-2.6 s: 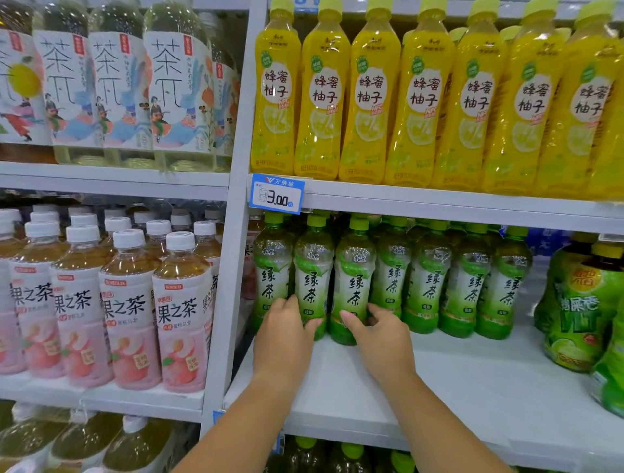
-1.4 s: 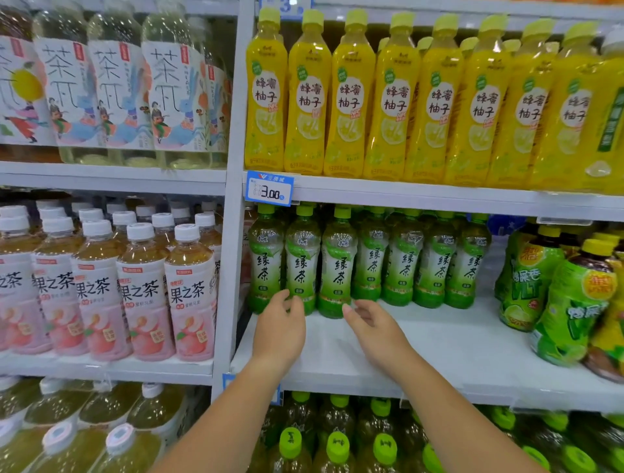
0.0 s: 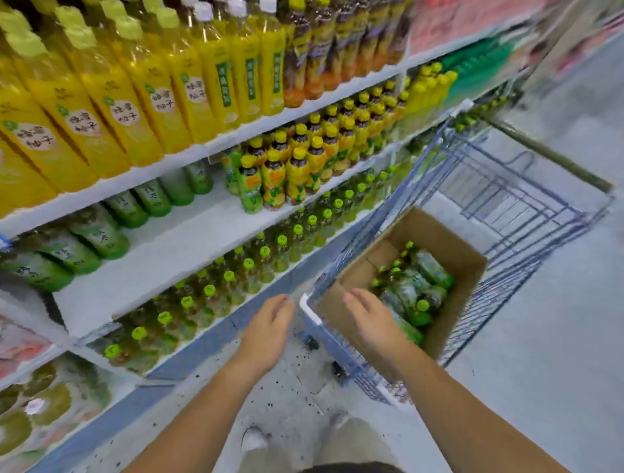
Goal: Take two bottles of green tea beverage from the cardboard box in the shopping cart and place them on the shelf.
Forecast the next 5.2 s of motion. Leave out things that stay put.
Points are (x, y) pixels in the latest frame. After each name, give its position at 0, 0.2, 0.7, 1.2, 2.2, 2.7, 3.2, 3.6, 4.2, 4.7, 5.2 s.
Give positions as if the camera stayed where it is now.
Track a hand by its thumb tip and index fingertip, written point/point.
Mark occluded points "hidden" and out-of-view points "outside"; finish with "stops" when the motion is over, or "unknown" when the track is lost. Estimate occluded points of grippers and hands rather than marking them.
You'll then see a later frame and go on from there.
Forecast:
green tea bottle: hidden hidden (447, 270) (418, 279) (405, 280) (398, 268) (409, 263) (408, 256) (329, 284) (136, 295) (124, 269)
green tea bottle: (432, 267) (432, 267) (432, 267) (431, 261) (427, 268) (431, 265) (445, 265) (453, 260) (374, 258) (220, 261) (192, 235)
left hand: (298, 297)/(294, 290) (380, 287)/(375, 284) (451, 272)/(435, 276) (417, 277)/(401, 277) (414, 287)/(402, 285) (404, 269)/(392, 258) (413, 263)/(402, 259) (413, 256)/(403, 254) (331, 280)/(319, 271) (155, 291)/(143, 280) (138, 265)/(125, 257)
right hand: (351, 293)/(353, 288) (420, 301)/(418, 296) (475, 274)/(468, 269) (444, 262)/(445, 264) (432, 277)/(433, 270) (431, 271)/(427, 266) (442, 271)/(438, 264) (445, 264)/(443, 257) (365, 279)/(359, 259) (211, 289)/(209, 259) (187, 253)/(183, 233)

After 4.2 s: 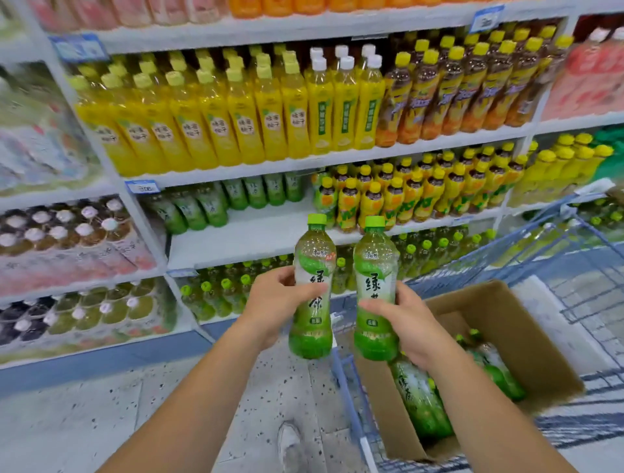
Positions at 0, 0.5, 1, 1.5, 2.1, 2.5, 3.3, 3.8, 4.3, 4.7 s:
green tea bottle: (313, 287) (186, 238) (202, 228) (223, 219) (227, 215) (230, 207) (230, 200) stops
green tea bottle: (375, 289) (250, 240) (256, 223) (258, 215) (260, 208) (258, 199) (254, 194) stops
left hand: (318, 286)/(314, 275) (199, 241)/(197, 232) (211, 229)/(207, 221) (229, 221)/(224, 212) (235, 231)/(227, 219) (237, 221)/(232, 216) (235, 212)/(229, 216) (234, 213)/(228, 214) (233, 215)/(230, 218) (232, 224)/(224, 213)
right hand: (354, 301)/(359, 283) (234, 256)/(243, 235) (246, 235)/(250, 219) (251, 225)/(253, 214) (258, 228)/(261, 216) (256, 217)/(256, 209) (254, 212)/(255, 204) (251, 213)/(256, 204) (250, 215)/(257, 208) (257, 219)/(268, 209)

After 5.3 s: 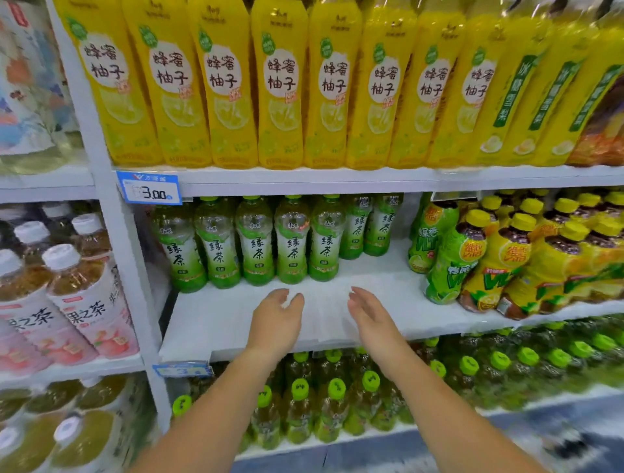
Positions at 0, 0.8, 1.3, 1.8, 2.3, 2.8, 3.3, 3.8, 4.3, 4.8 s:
left hand: (298, 292)/(286, 285) outside unknown

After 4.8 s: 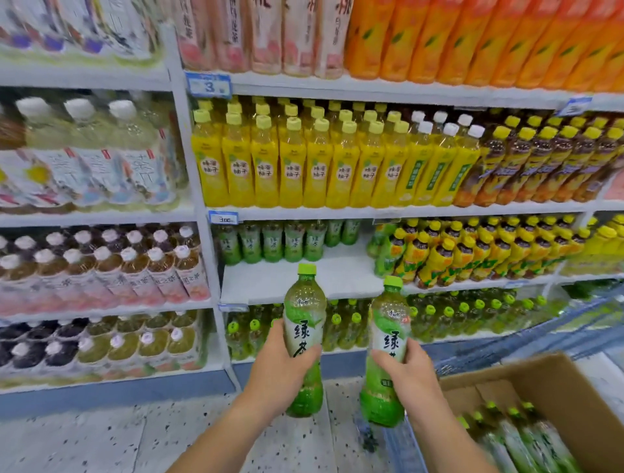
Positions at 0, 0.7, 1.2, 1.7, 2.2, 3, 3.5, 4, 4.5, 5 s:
green tea bottle: (304, 339) (316, 267) (325, 256) (331, 249) (336, 241) (336, 237) (336, 236) (336, 236) (342, 236) (342, 236)
green tea bottle: (387, 351) (357, 271) (354, 263) (358, 251) (356, 238) stops
left hand: (320, 344)/(307, 323) (325, 272)/(318, 257) (332, 265)/(320, 245) (334, 268)/(324, 254) (341, 256)/(329, 252) (341, 253)/(330, 253) (341, 252)/(330, 253) (335, 257)/(329, 254) (318, 270)/(310, 263) (324, 316)/(315, 312)
right hand: (373, 350)/(381, 342) (349, 274)/(354, 267) (345, 265)/(354, 256) (352, 264)/(359, 257) (352, 251)/(355, 246) (352, 248)/(355, 246) (352, 248)/(356, 244) (353, 251)/(356, 247) (344, 274)/(347, 265) (368, 329)/(369, 323)

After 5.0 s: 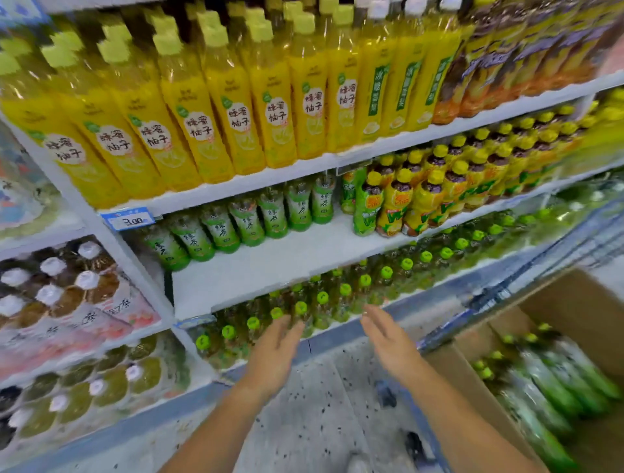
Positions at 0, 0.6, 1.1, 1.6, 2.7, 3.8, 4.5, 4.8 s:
green tea bottle: hidden (518, 416) (518, 416) (518, 416) (516, 388) (508, 374) (555, 362) (532, 378)
green tea bottle: hidden (529, 396) (529, 396) (529, 396) (531, 399) (548, 391) outside outside
left hand: (301, 319)/(291, 311) (482, 469)/(458, 430) outside/(599, 417) (552, 400)/(519, 403) (541, 393)/(514, 383) (538, 380)/(523, 380) (607, 381)/(580, 368) (587, 401)/(575, 393)
right hand: (362, 316)/(362, 305) outside outside (611, 398)/(595, 392) (532, 403)/(544, 394) (539, 402)/(550, 399) outside outside

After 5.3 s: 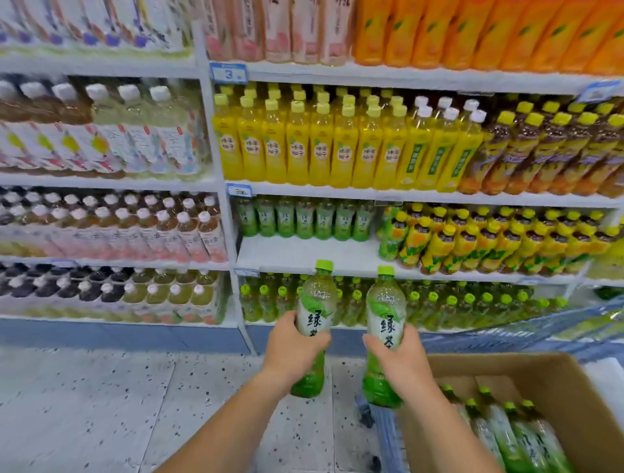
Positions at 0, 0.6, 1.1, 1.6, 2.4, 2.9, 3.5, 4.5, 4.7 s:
green tea bottle: (314, 328) (184, 253) (214, 232) (239, 231) (245, 226) (245, 224) (244, 224) (241, 229) (239, 228)
green tea bottle: (384, 335) (242, 256) (258, 236) (266, 235) (264, 229) stops
left hand: (323, 331)/(310, 320) (200, 263)/(193, 250) (229, 243)/(225, 235) (250, 238)/(242, 225) (251, 242)/(237, 234) (251, 242)/(240, 233) (250, 241)/(236, 231) (246, 248)/(240, 234) (242, 249)/(238, 238)
right hand: (358, 330)/(376, 323) (232, 262)/(246, 253) (249, 242)/(260, 233) (258, 239)/(267, 230) (258, 245)/(266, 235) (262, 246)/(270, 234) (261, 243)/(271, 229) (262, 244)/(268, 235) (264, 247)/(272, 237)

